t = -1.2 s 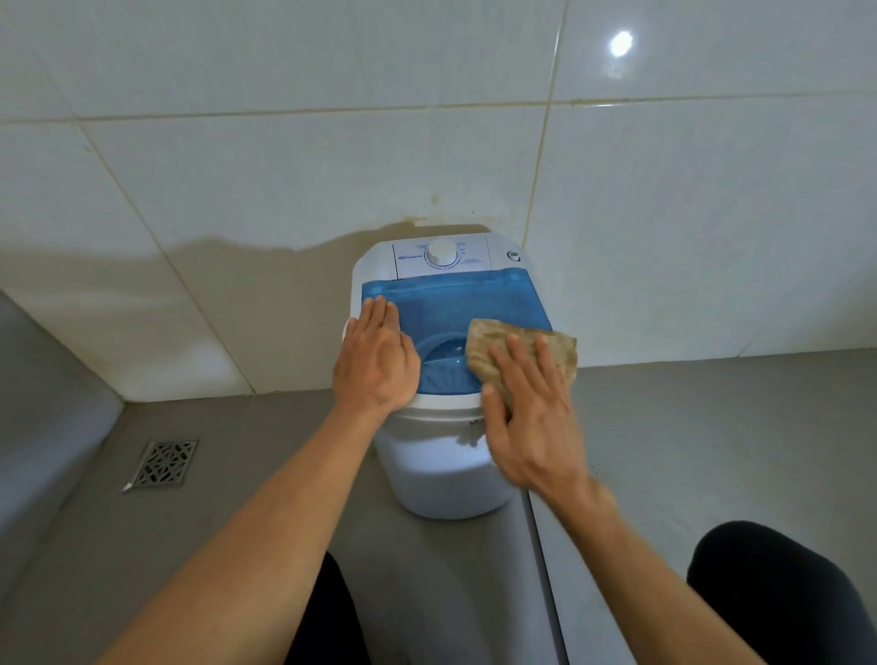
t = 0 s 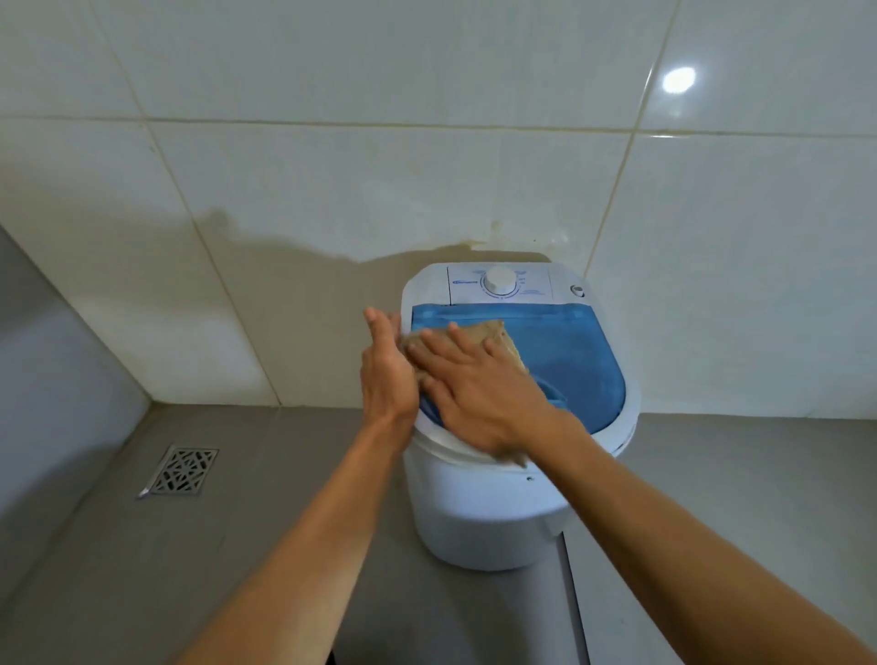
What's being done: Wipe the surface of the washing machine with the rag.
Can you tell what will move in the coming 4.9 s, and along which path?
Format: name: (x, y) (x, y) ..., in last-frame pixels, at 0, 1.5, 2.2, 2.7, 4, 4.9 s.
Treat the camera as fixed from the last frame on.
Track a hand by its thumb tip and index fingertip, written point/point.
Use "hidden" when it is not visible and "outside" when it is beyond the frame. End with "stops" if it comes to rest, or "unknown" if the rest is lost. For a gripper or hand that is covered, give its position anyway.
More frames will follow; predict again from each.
beige frayed rag: (473, 352) (514, 358) (466, 286) (568, 311) (541, 408) (548, 434)
left hand: (375, 305)/(412, 308) (375, 304)/(421, 301) (431, 327)/(411, 312) (452, 336)/(421, 316) (452, 340)/(425, 319) (520, 393)/(498, 398)
right hand: (426, 374)/(413, 335) (490, 375)/(475, 336) (440, 308)/(437, 274) (550, 316)/(559, 299) (510, 430)/(507, 380) (543, 384)/(548, 378)

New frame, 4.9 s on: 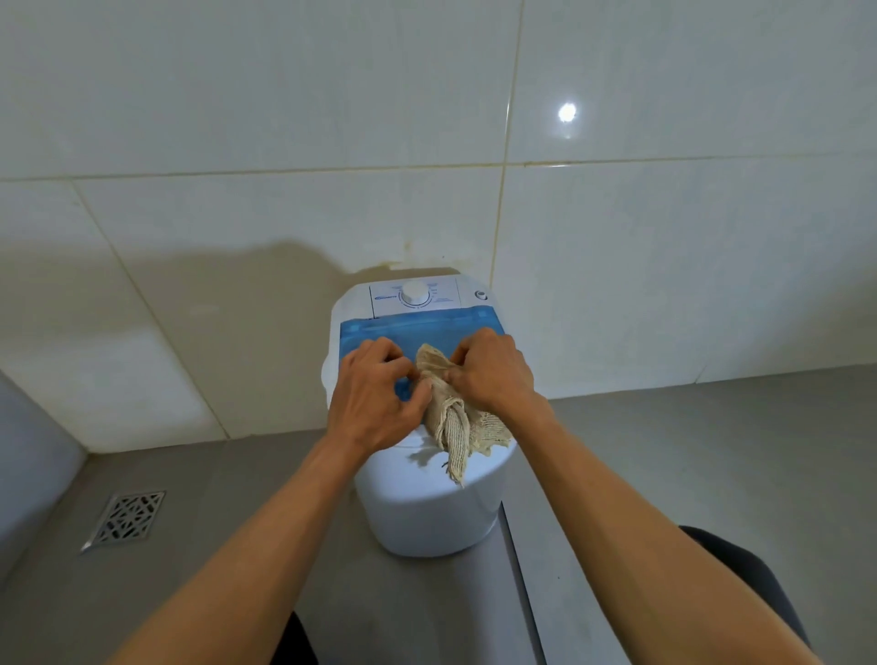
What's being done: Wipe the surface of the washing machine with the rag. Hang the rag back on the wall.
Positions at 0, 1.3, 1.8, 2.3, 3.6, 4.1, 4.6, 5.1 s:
beige frayed rag: (456, 411) (419, 361) (393, 205) outside hidden hidden hidden hidden
left hand: (428, 380)/(412, 387) (388, 351)/(387, 351) (344, 180)/(363, 189) outside unknown
right hand: (449, 371)/(454, 367) (399, 298)/(404, 301) (390, 134)/(410, 159) outside unknown

